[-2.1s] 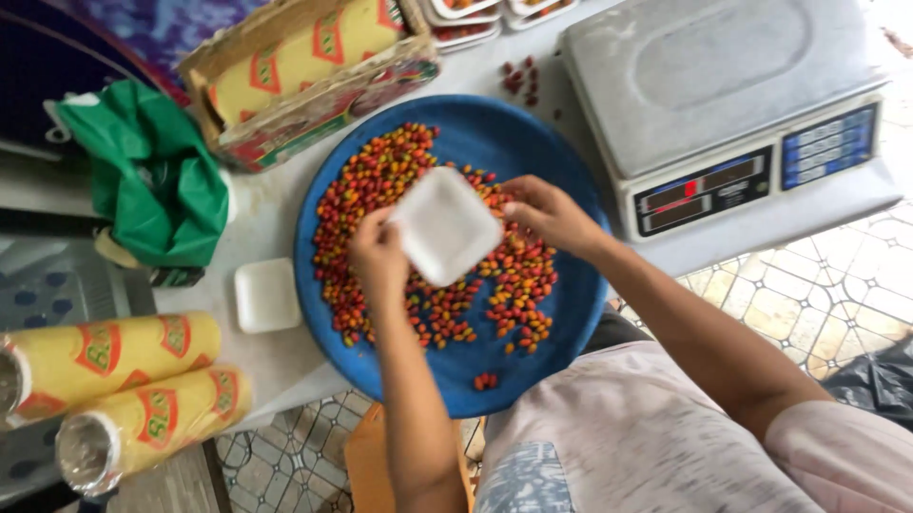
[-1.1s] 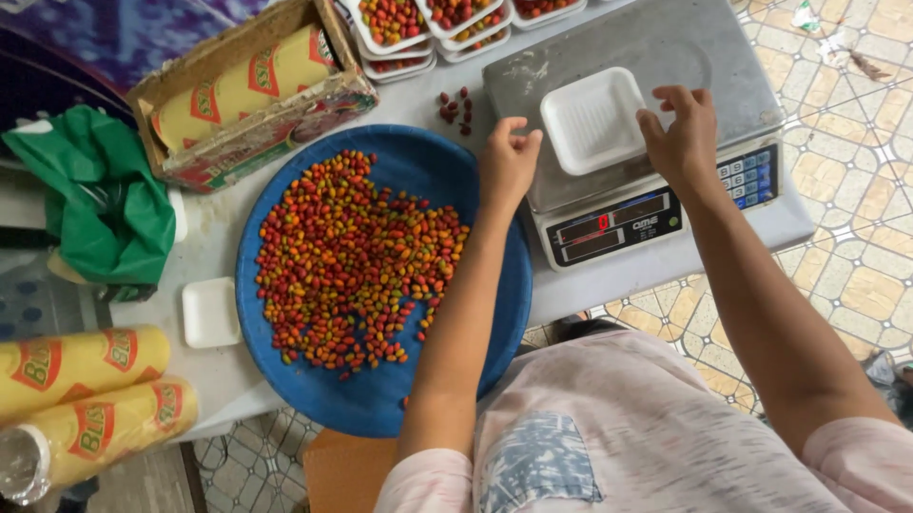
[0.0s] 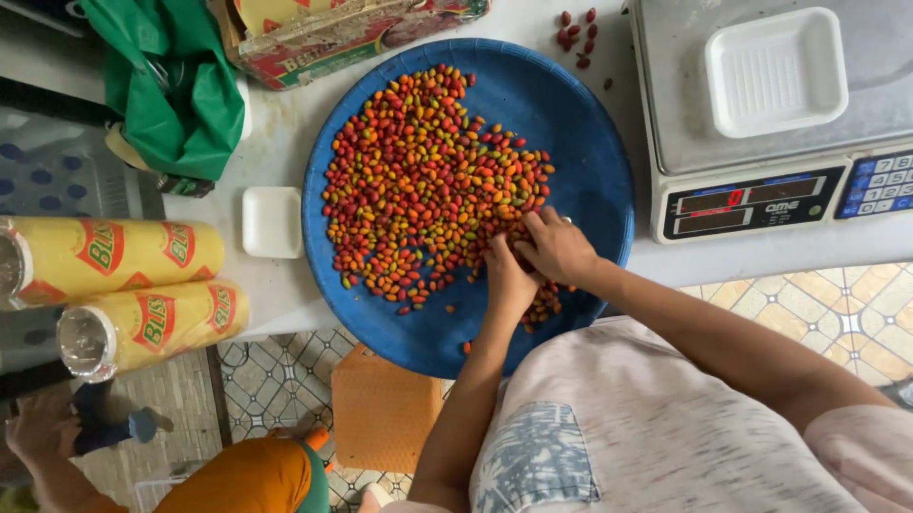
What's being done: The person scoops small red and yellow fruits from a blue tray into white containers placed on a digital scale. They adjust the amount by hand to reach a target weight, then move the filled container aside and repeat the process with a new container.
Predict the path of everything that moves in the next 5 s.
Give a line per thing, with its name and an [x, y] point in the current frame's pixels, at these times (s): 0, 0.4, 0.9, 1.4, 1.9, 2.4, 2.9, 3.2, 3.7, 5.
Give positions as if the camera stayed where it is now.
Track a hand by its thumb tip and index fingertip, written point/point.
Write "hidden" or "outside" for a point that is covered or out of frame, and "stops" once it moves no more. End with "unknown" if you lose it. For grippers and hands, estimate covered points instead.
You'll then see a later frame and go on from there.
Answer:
handful of red and yellow fruits: [519, 249] [543, 225] [544, 217] [549, 218] [700, 130] [762, 68] [748, 79] [759, 76] stops
left hand: [549, 265]/[506, 233] [531, 234]/[531, 217] [507, 198]/[516, 201] [518, 192]/[530, 199] [662, 102]/[661, 116] [733, 56]/[721, 66] [711, 82]/[742, 60] [720, 86]/[753, 50] [708, 50]/[728, 30] [735, 64]/[740, 60]
right hand: [518, 247]/[530, 224] [541, 192]/[533, 201] [556, 187]/[540, 196] [563, 187]/[544, 185] [709, 89]/[683, 93] [757, 49]/[768, 67] [754, 38]/[754, 60] outside/[807, 4] [792, 34]/[772, 53] [778, 41]/[760, 34]

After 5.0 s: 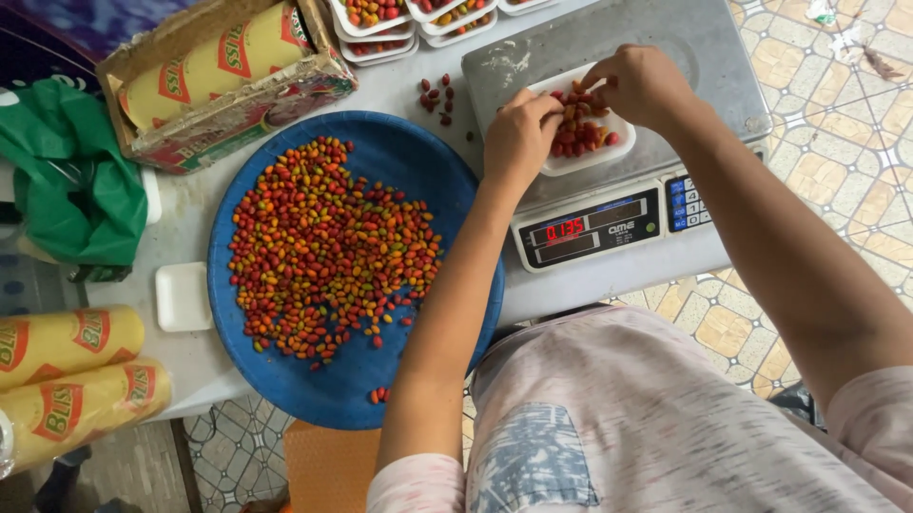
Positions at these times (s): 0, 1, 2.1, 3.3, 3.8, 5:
handful of red and yellow fruits: hidden hidden [423, 281] [426, 270] [434, 262] [590, 104]
left hand: [557, 115]/[562, 110] [365, 289]/[327, 265] [432, 290]/[423, 279] [409, 248]/[421, 240] [401, 246]/[412, 241] [556, 125]/[577, 103]
right hand: [597, 90]/[583, 85] [461, 274]/[455, 241] [425, 283]/[422, 270] [428, 266]/[423, 248] [435, 241]/[432, 248] [588, 104]/[590, 114]

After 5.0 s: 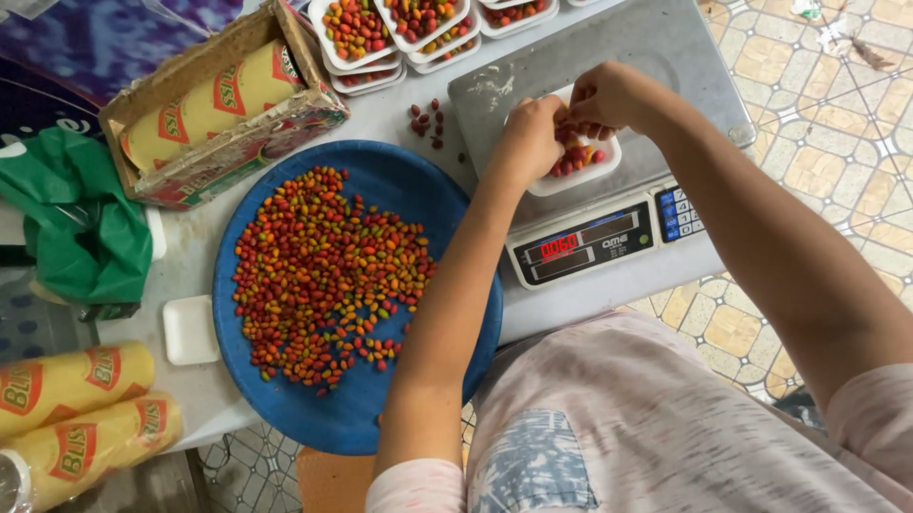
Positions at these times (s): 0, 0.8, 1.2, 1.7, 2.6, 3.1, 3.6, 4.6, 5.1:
handful of red and yellow fruits: [578, 117] [572, 119] [559, 136] stops
left hand: [546, 138]/[565, 116] [532, 138]/[545, 139] [505, 146]/[505, 138] [458, 206]/[458, 201] [523, 182]/[521, 175] [515, 182]/[513, 174] [509, 180]/[508, 171] [413, 213]/[416, 206] [480, 180]/[483, 173]
right hand: [576, 116]/[579, 126] [570, 105]/[573, 113] [569, 112]/[573, 116] [571, 104]/[571, 105] [569, 121]/[569, 119] [566, 136]/[556, 130] [585, 109]/[567, 112] [443, 298]/[439, 292] [591, 101]/[583, 98]

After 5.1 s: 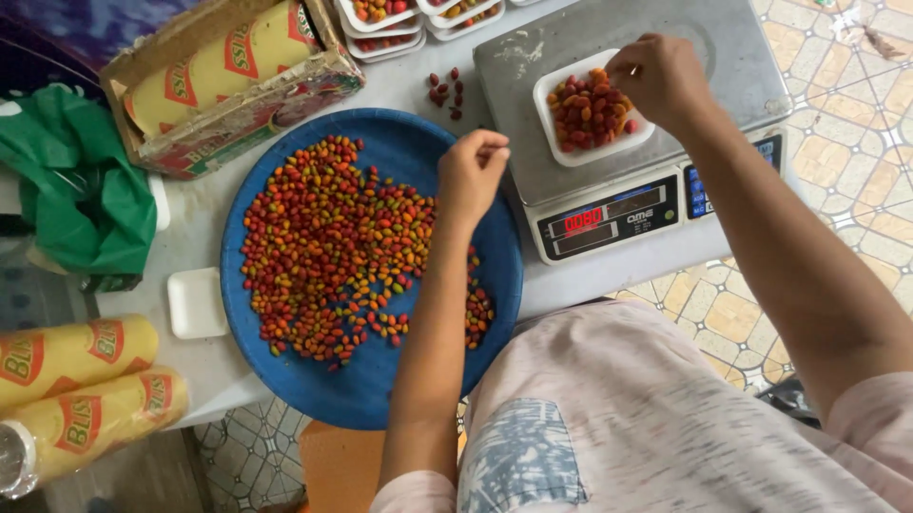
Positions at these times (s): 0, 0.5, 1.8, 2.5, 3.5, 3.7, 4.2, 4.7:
white foam container: [593, 108] [593, 108] [593, 108] [593, 108] [579, 71] [581, 65] [589, 38] outside
handful of red and yellow fruits: [589, 113] [589, 113] [589, 113] [589, 113] [578, 77] [578, 70] [586, 44] outside
handful of red and yellow fruits: [586, 103] [586, 103] [586, 103] [586, 103] [576, 66] [576, 59] [585, 33] outside
left hand: [503, 150]/[506, 142] [576, 104]/[578, 99] [457, 93]/[462, 84] [512, 138]/[516, 136] [533, 115]/[534, 109] [540, 110]/[532, 100] [545, 84]/[537, 78] [440, 7]/[436, 1]
right hand: [617, 71]/[608, 69] [613, 84]/[608, 81] [717, 43]/[705, 39] [654, 114]/[651, 117] [625, 87]/[632, 91] [628, 80]/[630, 76] [638, 59]/[637, 58] [655, 45]/[646, 44]

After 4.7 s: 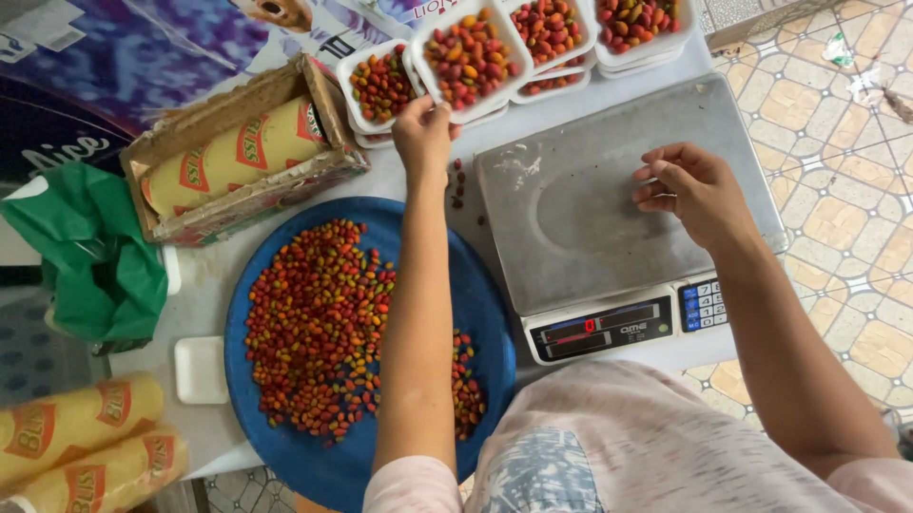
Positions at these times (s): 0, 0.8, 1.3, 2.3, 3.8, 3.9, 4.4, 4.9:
white foam container: [471, 58] [543, 25] [542, 24] [541, 73] hidden hidden hidden hidden
white foam container: [203, 370] [203, 370] [203, 370] [203, 370] [211, 350] stops
handful of red and yellow fruits: [469, 61] [539, 29] [538, 29] hidden hidden hidden hidden hidden
handful of red and yellow fruits: [466, 51] [537, 20] [536, 20] hidden hidden hidden hidden hidden
left hand: [448, 106]/[445, 98] [509, 60]/[506, 55] [509, 62]/[505, 61] [452, 283]/[444, 268] [235, 339]/[223, 339] [239, 345]/[227, 337] [239, 378]/[234, 357] [220, 362]/[182, 368]
right hand: [656, 164]/[647, 160] [665, 161]/[658, 161] [663, 161]/[655, 163] [637, 188]/[629, 191] [437, 346]/[437, 338] [436, 348]/[436, 340] [434, 357]/[437, 347] [433, 357]/[433, 345]

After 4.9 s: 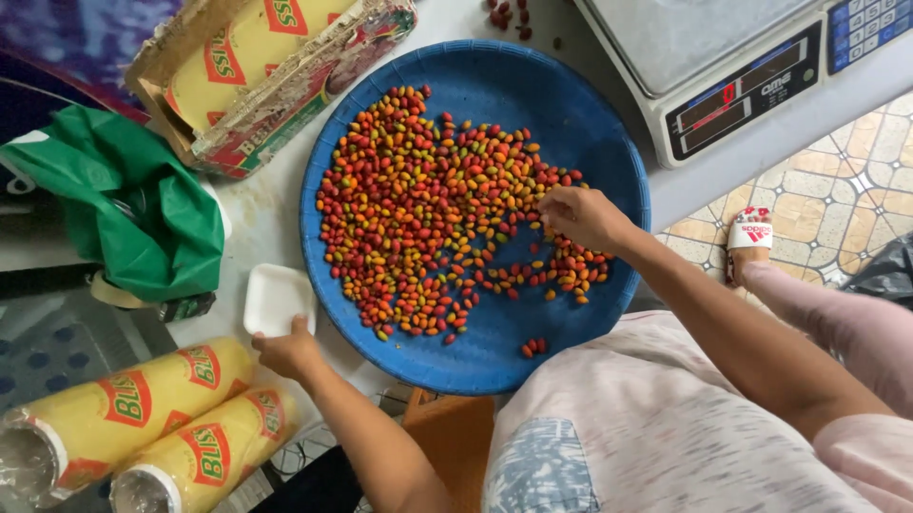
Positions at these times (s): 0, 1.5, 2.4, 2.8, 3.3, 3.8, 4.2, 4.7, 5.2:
white foam container: [280, 302] [653, 8] outside outside stops
left hand: [296, 319]/[259, 335] [607, 62]/[578, 61] [649, 14]/[620, 13] [540, 116]/[521, 113] [469, 309]/[400, 297] [498, 266]/[443, 240] [534, 274]/[516, 238] [503, 334]/[459, 271] [528, 300]/[502, 254]
right hand: [547, 217]/[539, 209] [714, 30]/[709, 25] outside [705, 19]/[697, 8] [574, 215]/[557, 162] [527, 240]/[515, 184] [544, 250]/[526, 228] [575, 279]/[555, 204] [524, 285]/[515, 246]

